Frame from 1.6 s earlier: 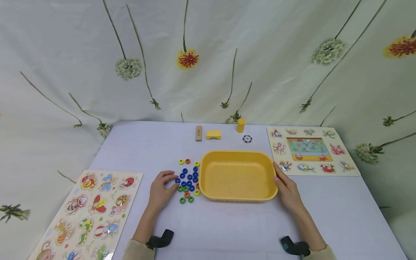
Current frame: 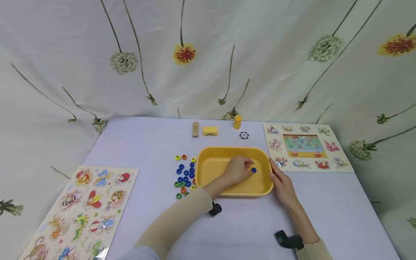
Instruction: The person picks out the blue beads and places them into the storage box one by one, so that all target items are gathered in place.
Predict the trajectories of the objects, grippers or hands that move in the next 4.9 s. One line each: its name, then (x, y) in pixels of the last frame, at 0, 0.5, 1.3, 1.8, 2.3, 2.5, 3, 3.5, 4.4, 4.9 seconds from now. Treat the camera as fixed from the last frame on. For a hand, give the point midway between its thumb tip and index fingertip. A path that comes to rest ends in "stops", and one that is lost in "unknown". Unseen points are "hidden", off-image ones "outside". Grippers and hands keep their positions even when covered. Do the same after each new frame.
blue bead: (179, 171) (179, 171) (179, 171) (178, 165) (236, 158) (247, 163) (249, 168) stops
blue bead: (181, 167) (181, 167) (181, 167) (181, 167) (181, 167) (181, 167) (181, 167) (181, 167) (181, 167) (191, 158)
left hand: (245, 168) (177, 157) (170, 168) (172, 165) (229, 159) (240, 164) (240, 168) (223, 163) (173, 164) (186, 158)

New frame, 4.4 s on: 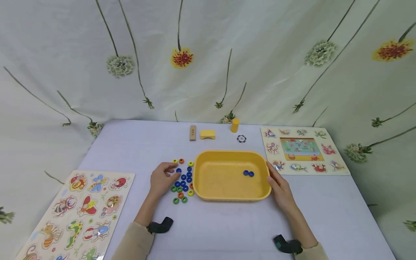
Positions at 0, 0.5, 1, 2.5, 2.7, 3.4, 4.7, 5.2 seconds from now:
blue bead: (179, 170) (189, 162) (236, 167) (243, 173) stops
blue bead: (177, 184) (177, 184) (177, 184) (177, 184) (177, 184) (177, 183) (239, 171) (239, 174)
left hand: (171, 168) (184, 162) (229, 168) (168, 171) (169, 176) (171, 181) (232, 172) (230, 174)

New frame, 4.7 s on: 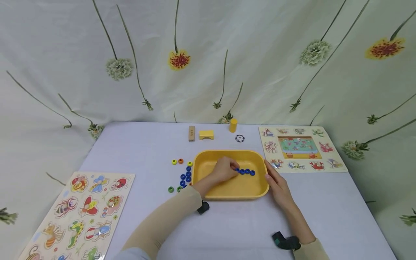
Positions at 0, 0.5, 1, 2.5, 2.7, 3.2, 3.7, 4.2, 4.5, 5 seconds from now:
blue bead: (182, 183) (182, 183) (182, 183) (213, 162) (224, 163) (232, 169) stops
left hand: (230, 171) (228, 172) (169, 170) (206, 162) (217, 164) (225, 169) (225, 170) (180, 161) (172, 165) (176, 174)

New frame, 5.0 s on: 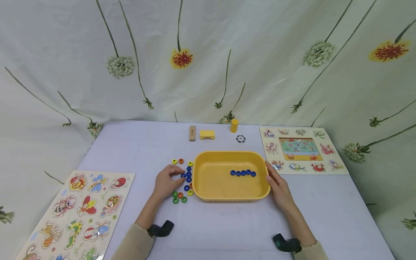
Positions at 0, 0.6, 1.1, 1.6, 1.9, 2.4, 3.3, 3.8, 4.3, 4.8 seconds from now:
blue bead: (183, 176) (204, 164) (226, 171) (229, 174) stops
blue bead: (187, 188) (187, 188) (187, 188) (187, 188) (187, 188) (187, 188) (198, 165) (226, 165) (229, 169) (229, 169)
left hand: (177, 174) (197, 164) (219, 171) (221, 172) (197, 165) (177, 177) (192, 166) (220, 166) (222, 168) (179, 162)

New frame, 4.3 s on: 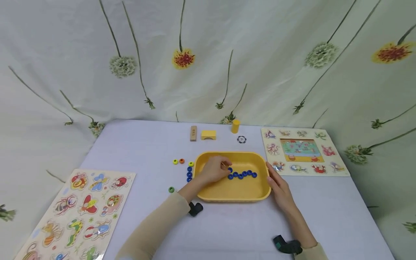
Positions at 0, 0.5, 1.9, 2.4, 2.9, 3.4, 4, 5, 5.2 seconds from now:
blue bead: (189, 180) (189, 180) (217, 167) (227, 174) stops
blue bead: (189, 175) (189, 175) (189, 175) (189, 175) (189, 175) (189, 175) (189, 173) (223, 168) (225, 170)
left hand: (222, 169) (180, 162) (210, 167) (218, 173) (195, 164) (180, 170) (183, 173) (216, 167) (216, 170)

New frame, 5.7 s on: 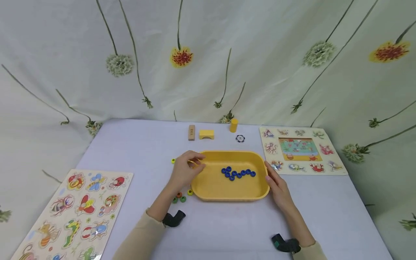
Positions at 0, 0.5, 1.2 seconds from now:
left hand: (197, 161) (177, 162) (179, 165)

